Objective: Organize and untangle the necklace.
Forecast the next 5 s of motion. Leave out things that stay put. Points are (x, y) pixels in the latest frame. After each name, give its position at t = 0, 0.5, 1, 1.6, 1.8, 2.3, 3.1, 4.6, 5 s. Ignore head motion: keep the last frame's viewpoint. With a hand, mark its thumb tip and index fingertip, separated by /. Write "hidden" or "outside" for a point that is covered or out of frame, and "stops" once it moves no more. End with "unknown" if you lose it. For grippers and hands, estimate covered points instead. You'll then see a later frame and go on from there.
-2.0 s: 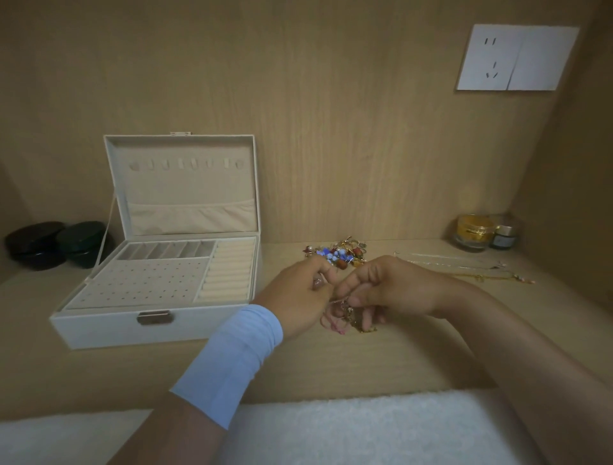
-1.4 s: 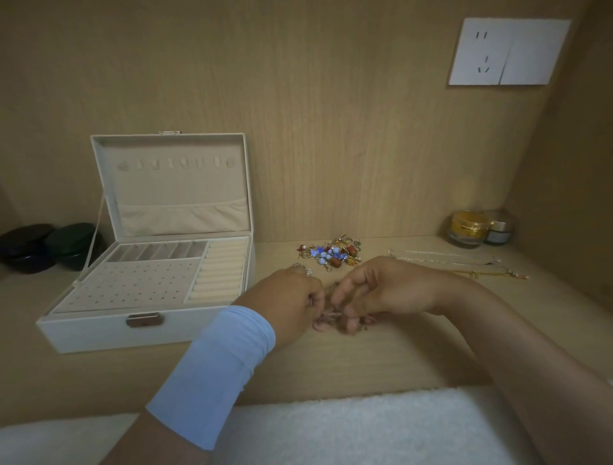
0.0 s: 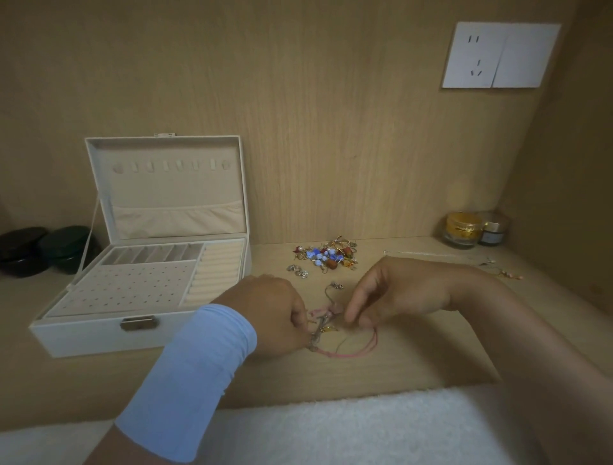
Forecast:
tangled pink cord and silver necklaces: (337, 331) (328, 336) (322, 335) (333, 324) (337, 326) (328, 321) (329, 326) (324, 312) (330, 314)
thin gold chain necklace: (343, 335) (338, 342) (336, 340) (336, 275) (342, 263) (346, 262) (343, 274) (351, 286) (350, 282)
left hand: (309, 325)/(307, 330) (314, 324)/(317, 317) (304, 304)/(314, 307) (323, 280)/(335, 282) (333, 297)/(341, 294) (321, 295)/(330, 295) (302, 302)/(319, 311) (301, 273)/(309, 272) (327, 276)/(328, 270)
right hand: (359, 326)/(346, 322) (328, 329)/(328, 326) (326, 335)/(327, 327) (344, 258)/(346, 268) (349, 238)/(348, 249) (374, 210)/(370, 216) (345, 276)/(347, 282) (341, 270)/(338, 275) (340, 267)/(338, 273)

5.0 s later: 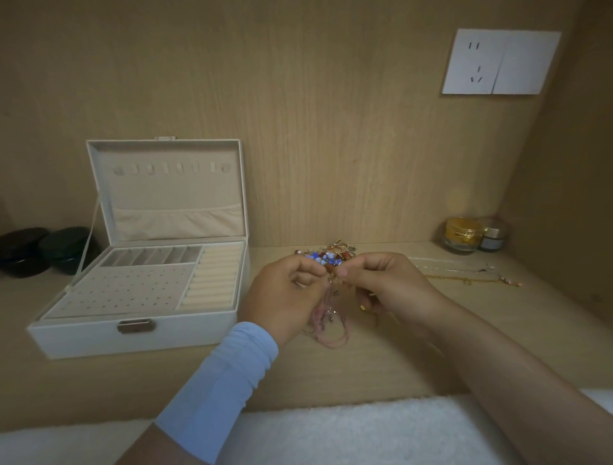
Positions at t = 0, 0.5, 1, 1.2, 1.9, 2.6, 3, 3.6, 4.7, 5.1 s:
tangled pink cord and silver necklaces: (327, 319) (324, 322) (323, 323) (323, 323) (324, 333) stops
thin gold chain necklace: (347, 288) (346, 285) (346, 288) (343, 291) (346, 289) (338, 292) (346, 279) (343, 276) (455, 285) (461, 291)
left hand: (325, 281)/(326, 275) (333, 274)/(336, 279) (320, 280)/(329, 275) (316, 273)/(328, 269) (343, 298)/(340, 292) (325, 291)/(330, 299) (308, 305)/(323, 292) (318, 261)/(327, 270) (378, 274)/(381, 282) (380, 278)/(382, 282)
right hand: (337, 272)/(336, 278) (336, 273)/(333, 282) (341, 272)/(345, 288) (341, 285)/(347, 301) (340, 276)/(342, 290) (343, 292)/(340, 295) (348, 274)/(351, 280) (345, 282)/(348, 292) (510, 285)/(498, 292) (514, 292)/(502, 290)

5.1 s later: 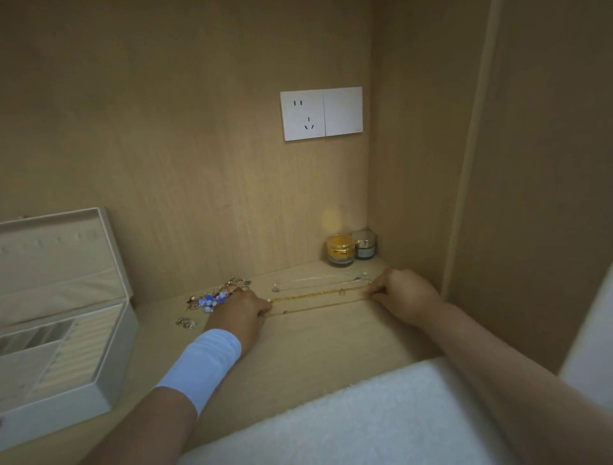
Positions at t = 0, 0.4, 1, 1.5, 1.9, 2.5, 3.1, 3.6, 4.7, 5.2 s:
tangled pink cord and silver necklaces: (187, 383) (187, 383) (187, 383) (187, 383) (197, 387) (196, 384) (181, 393) (182, 399) (216, 404) (216, 404)
thin silver necklace with round pendant: hidden hidden hidden hidden (197, 363) (190, 327) (184, 326) (186, 339) (184, 337) (187, 329)
left hand: (262, 308)/(268, 311) (278, 318)/(280, 308) (192, 328)/(202, 321) (187, 362)/(201, 348) (198, 361)/(201, 360) (202, 335)/(205, 333) (170, 331)/(178, 341) (154, 334)/(175, 320) (189, 333)/(197, 331) (154, 307)/(161, 314)
right hand: (373, 294)/(367, 293) (372, 298)/(379, 302) (247, 319)/(238, 319) (214, 339)/(207, 342) (211, 347)/(205, 348) (206, 299)/(207, 316) (234, 273)/(231, 286) (243, 336)/(252, 340) (189, 325)/(183, 330) (243, 324)/(239, 333)

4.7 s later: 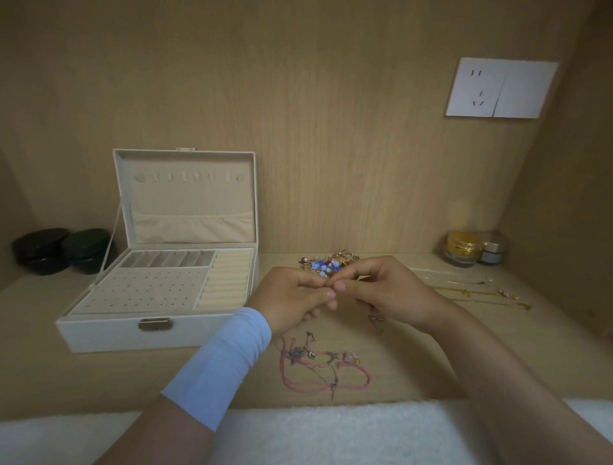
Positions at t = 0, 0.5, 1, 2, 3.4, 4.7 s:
tangled pink cord and silver necklaces: (319, 365) (319, 365) (319, 365) (319, 365) (333, 336) (327, 330)
thin silver necklace with round pendant: (350, 295) (346, 287) (394, 288) (457, 311) (471, 313) (471, 313)
left hand: (331, 292)/(338, 292) (303, 258)/(309, 266) (331, 264)/(341, 271) (397, 301)/(401, 293) (336, 342)/(340, 323) (332, 290)/(338, 303)
right hand: (334, 284)/(329, 287) (377, 298)/(375, 306) (455, 287)/(442, 291) (522, 315)/(507, 314) (357, 333)/(358, 328) (377, 264)/(362, 267)

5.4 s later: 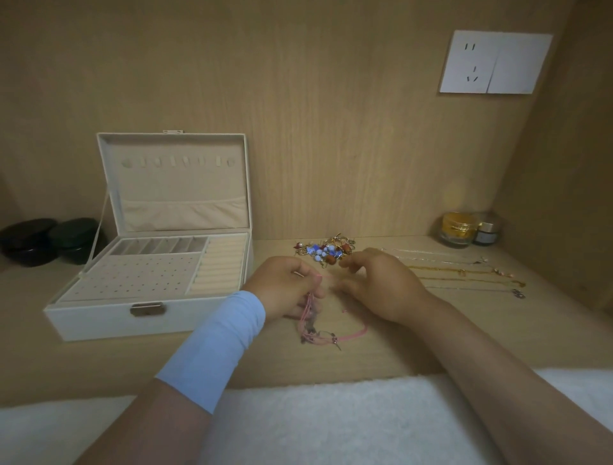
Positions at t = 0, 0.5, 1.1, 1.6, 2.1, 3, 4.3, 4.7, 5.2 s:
tangled pink cord and silver necklaces: (322, 323) (325, 322) (327, 306) (329, 304) (332, 301) (342, 397) (328, 393) (336, 398) (330, 399)
left hand: (320, 277)/(319, 282) (321, 276)/(322, 280) (321, 287)/(322, 286) (312, 263)/(317, 269) (318, 273)/(328, 265) (310, 397)/(310, 386) (299, 383)/(307, 382) (354, 448)/(353, 411) (319, 434)/(313, 444)
right hand: (338, 279)/(338, 266) (316, 299)/(316, 301) (325, 278)/(330, 294) (330, 268)/(326, 283) (327, 266)/(323, 280) (341, 359)/(332, 373) (359, 391)/(362, 393) (360, 411)/(357, 418) (387, 388)/(390, 393)

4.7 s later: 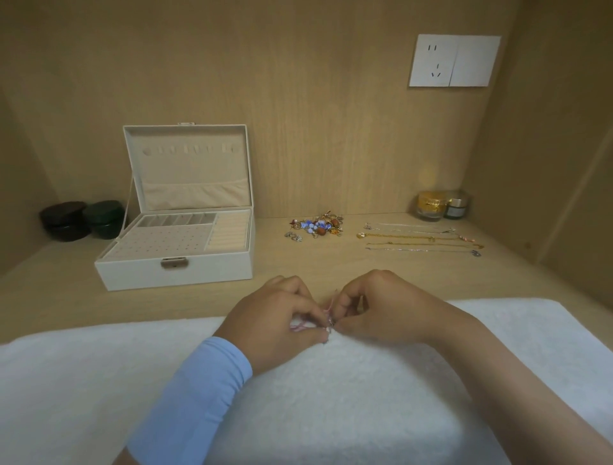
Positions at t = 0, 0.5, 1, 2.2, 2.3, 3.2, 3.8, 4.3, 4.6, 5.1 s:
tangled pink cord and silver necklaces: (322, 321) (317, 321) (321, 319) (313, 324) (314, 325) (291, 320) (294, 304) (282, 315) (277, 320) (239, 315)
left hand: (331, 337)/(332, 321) (307, 335)/(303, 338) (343, 317)/(332, 313) (307, 299)/(321, 297) (323, 311)/(324, 306) (282, 288)/(287, 297) (269, 284)/(275, 298) (247, 291)/(248, 302) (238, 315)/(248, 298) (343, 310)/(348, 308)
right hand: (338, 323)/(336, 327) (357, 305)/(358, 305) (376, 289)/(369, 308) (334, 313)/(337, 320) (336, 312)/(339, 320) (318, 283)/(323, 297) (348, 240)/(357, 255) (346, 274)/(334, 269) (361, 298)/(337, 310) (360, 317)/(330, 317)

